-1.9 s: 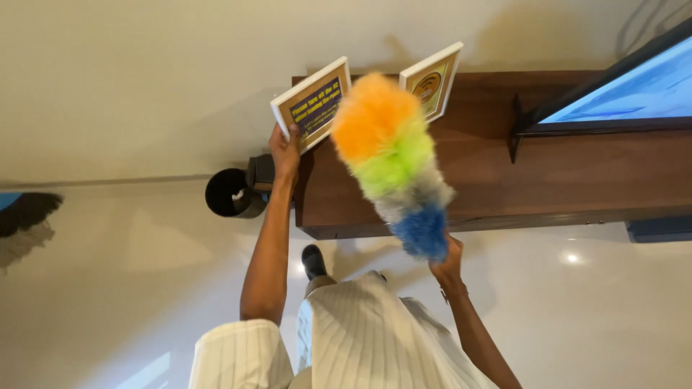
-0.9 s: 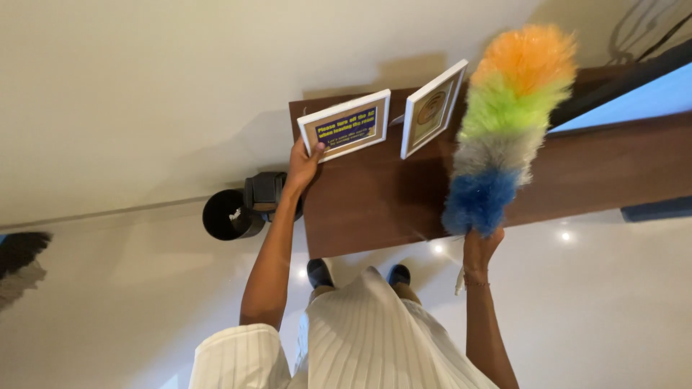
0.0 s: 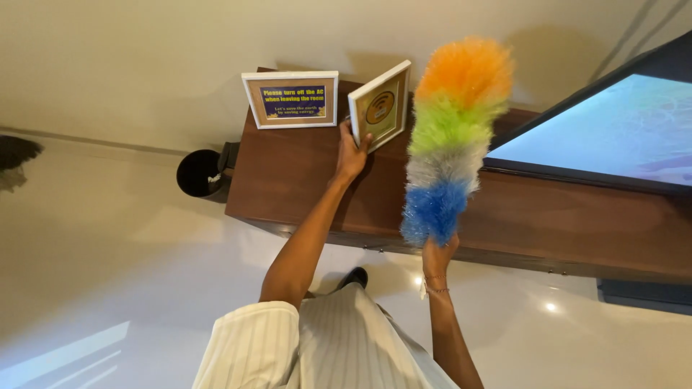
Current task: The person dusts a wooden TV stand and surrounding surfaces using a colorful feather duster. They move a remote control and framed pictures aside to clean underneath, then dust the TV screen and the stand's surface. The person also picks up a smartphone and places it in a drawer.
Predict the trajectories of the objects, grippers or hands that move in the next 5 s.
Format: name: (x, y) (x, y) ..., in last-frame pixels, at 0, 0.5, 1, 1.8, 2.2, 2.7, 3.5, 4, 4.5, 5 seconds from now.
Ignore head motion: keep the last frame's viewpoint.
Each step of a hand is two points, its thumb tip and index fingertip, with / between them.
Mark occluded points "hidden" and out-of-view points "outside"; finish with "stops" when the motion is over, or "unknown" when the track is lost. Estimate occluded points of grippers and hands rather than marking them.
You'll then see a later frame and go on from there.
multicolored feather duster: (451, 146) (451, 127) (352, 128) (321, 126) (362, 109) (404, 115) (441, 187) (413, 214) (310, 235) (292, 248)
white-framed yellow WiFi sign: (381, 108) (388, 141) (346, 149) (287, 161) (300, 136) (320, 136) (390, 112) (388, 105) (387, 100) (384, 100)
left hand: (372, 135)/(356, 121) (381, 152)/(381, 128) (337, 166)/(336, 151) (296, 172)/(291, 151) (295, 162)/(292, 137) (308, 162)/(306, 135) (375, 130)/(374, 113) (376, 118)/(373, 92) (369, 116)/(371, 91) (354, 143)/(336, 110)
right hand: (434, 225)/(435, 215) (425, 222)/(430, 203) (358, 228)/(362, 209) (336, 210)/(349, 206) (352, 199)/(360, 196) (381, 209)/(386, 196) (424, 272)/(424, 258) (425, 294)/(433, 264) (357, 290)/(349, 261) (344, 305)/(340, 275)

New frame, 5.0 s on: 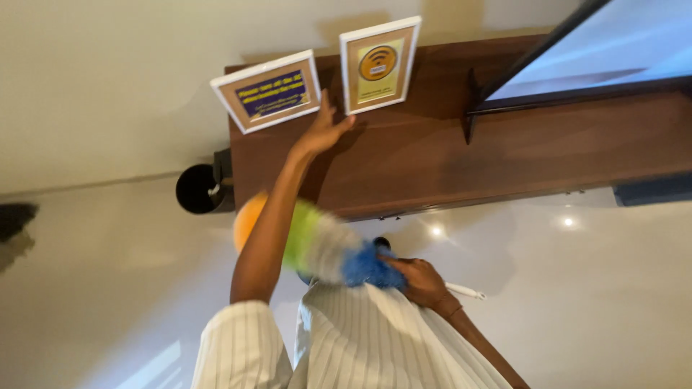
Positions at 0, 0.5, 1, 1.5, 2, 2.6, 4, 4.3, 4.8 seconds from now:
multicolored feather duster: (322, 245) (450, 194) (309, 259) (511, 228) (601, 211) (581, 163) outside (641, 160) (598, 185)
left hand: (355, 122)/(326, 92) (301, 184)/(301, 166) (248, 181)/(244, 168) (309, 200)/(310, 190) (419, 229)/(410, 193) (503, 216)/(492, 182) (540, 189)/(528, 177) (542, 189)/(531, 180) (550, 193)/(530, 182)
right hand: (389, 287)/(377, 258) (469, 270)/(475, 241) (364, 301)/(360, 271) (482, 294)/(492, 285) (571, 289)/(586, 272) (587, 240)/(583, 227) outside (690, 222)/(678, 206) (659, 238)/(645, 219)

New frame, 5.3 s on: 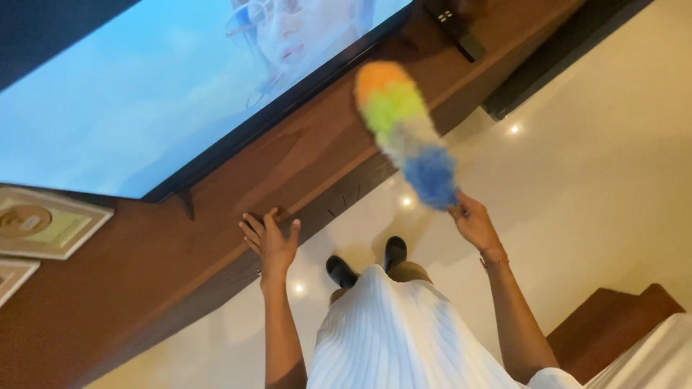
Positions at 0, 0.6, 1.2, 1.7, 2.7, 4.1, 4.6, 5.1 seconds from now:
multicolored feather duster: (405, 134) (455, 143) (527, 89) (555, 47) (445, 26) (487, 36) (528, 61) (529, 65)
black remote control: (456, 29) (456, 29) (456, 29) (450, 14) (469, 113) (404, 92) (413, 79) (429, 54)
left hand: (299, 223)/(274, 210) (433, 147)/(410, 121) (473, 60)/(458, 37) (467, 40)/outside (491, 120)/(485, 125) (431, 106)/(402, 96) (441, 90)/(411, 86) (454, 68)/(425, 58)
right hand: (450, 208)/(449, 193) (514, 204)/(507, 195) (572, 160)/(565, 148) (615, 109)/(620, 116) (503, 71)/(489, 65) (549, 90)/(534, 81) (619, 91)/(600, 82) (616, 92)/(600, 78)

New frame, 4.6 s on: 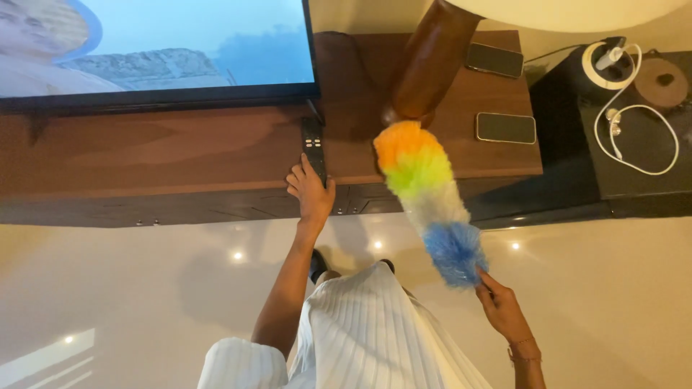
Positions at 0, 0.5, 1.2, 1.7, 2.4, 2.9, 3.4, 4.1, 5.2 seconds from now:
multicolored feather duster: (430, 203) (423, 208) (420, 215) (542, 240) (538, 179) (579, 170) (587, 135) (589, 128) (576, 129)
black remote control: (314, 151) (346, 138) (353, 123) (355, 130) stops
smartphone with silver edge: (505, 128) (505, 128) (505, 128) (505, 128) (514, 116) (514, 117) (493, 94) (493, 93) (505, 90)
dark smartphone: (494, 61) (494, 61) (494, 61) (494, 61) (494, 61) (494, 61) (494, 61) (507, 58) (507, 86)
left hand: (331, 177)/(301, 156) (358, 166)/(332, 139) (370, 149)/(349, 125) (483, 152)/(482, 120) (511, 136)/(507, 106) (524, 122)/(508, 116) (488, 118)/(488, 81) (510, 81)/(510, 55) (496, 106)/(506, 73)
right hand: (479, 287)/(476, 267) (474, 287)/(471, 264) (472, 300)/(465, 281) (547, 336)/(552, 347) (534, 281)/(533, 273) (577, 267)/(579, 256) (619, 230)/(620, 227) (612, 224)/(620, 226) (596, 229)/(601, 228)

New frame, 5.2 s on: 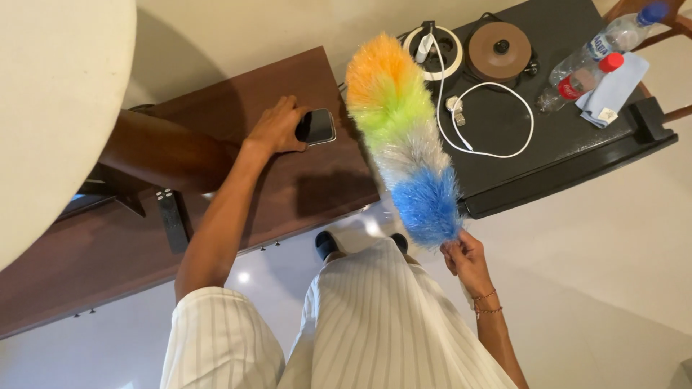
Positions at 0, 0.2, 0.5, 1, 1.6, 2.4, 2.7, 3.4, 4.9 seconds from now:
multicolored feather duster: (407, 144) (400, 145) (401, 148) (474, 147) (602, 192) (505, 125) (361, 112) (340, 181) (257, 129)
smartphone with silver edge: (309, 131) (310, 132) (314, 131) (392, 134) (501, 119) (497, 121) stops
dark smartphone: (310, 126) (311, 128) (314, 127) (394, 129) (503, 116) (497, 118) stops
left hand: (305, 151)/(307, 111) (307, 153)/(306, 112) (312, 154)/(307, 112) (383, 157)/(386, 117) (496, 140)/(488, 105) (477, 144)/(479, 135) (409, 210)/(413, 205) (258, 263)/(253, 260) (271, 247)/(239, 231)
right hand: (450, 245)/(449, 247) (451, 244)/(444, 241) (449, 249)/(447, 247) (485, 261)/(489, 265) (568, 309)/(570, 318) (543, 248)/(543, 256) (437, 164)/(428, 149) (425, 232)/(408, 224) (337, 163)/(321, 152)

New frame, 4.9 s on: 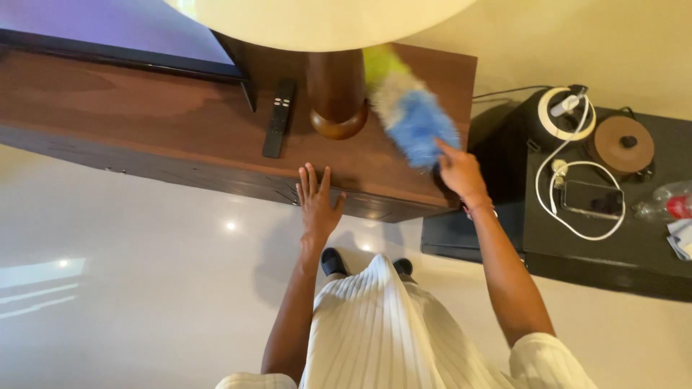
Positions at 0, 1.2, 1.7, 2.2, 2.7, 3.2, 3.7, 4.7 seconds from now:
multicolored feather duster: (395, 92) (440, 79) (381, 53) (385, 61) (385, 61) (385, 61) (385, 61) hidden
smartphone with silver edge: (591, 201) (591, 201) (591, 201) (591, 201) (582, 200) (598, 201) (400, 221) (111, 162)
dark smartphone: (592, 198) (592, 198) (592, 198) (592, 198) (583, 197) (599, 198) (399, 219) (111, 159)
left hand: (343, 197)/(327, 168) (324, 212)/(312, 187) (347, 227)/(334, 207) (421, 215)/(417, 198) (445, 228)/(439, 214) (432, 229)/(423, 217) (331, 253)/(321, 245) (75, 262)/(71, 257)
right hand: (442, 158)/(433, 141) (483, 160)/(494, 150) (443, 118)/(448, 104) (586, 225)/(601, 188) (587, 222)/(589, 186) (605, 229)/(609, 181) (410, 242)/(388, 202) (119, 180)/(106, 143)

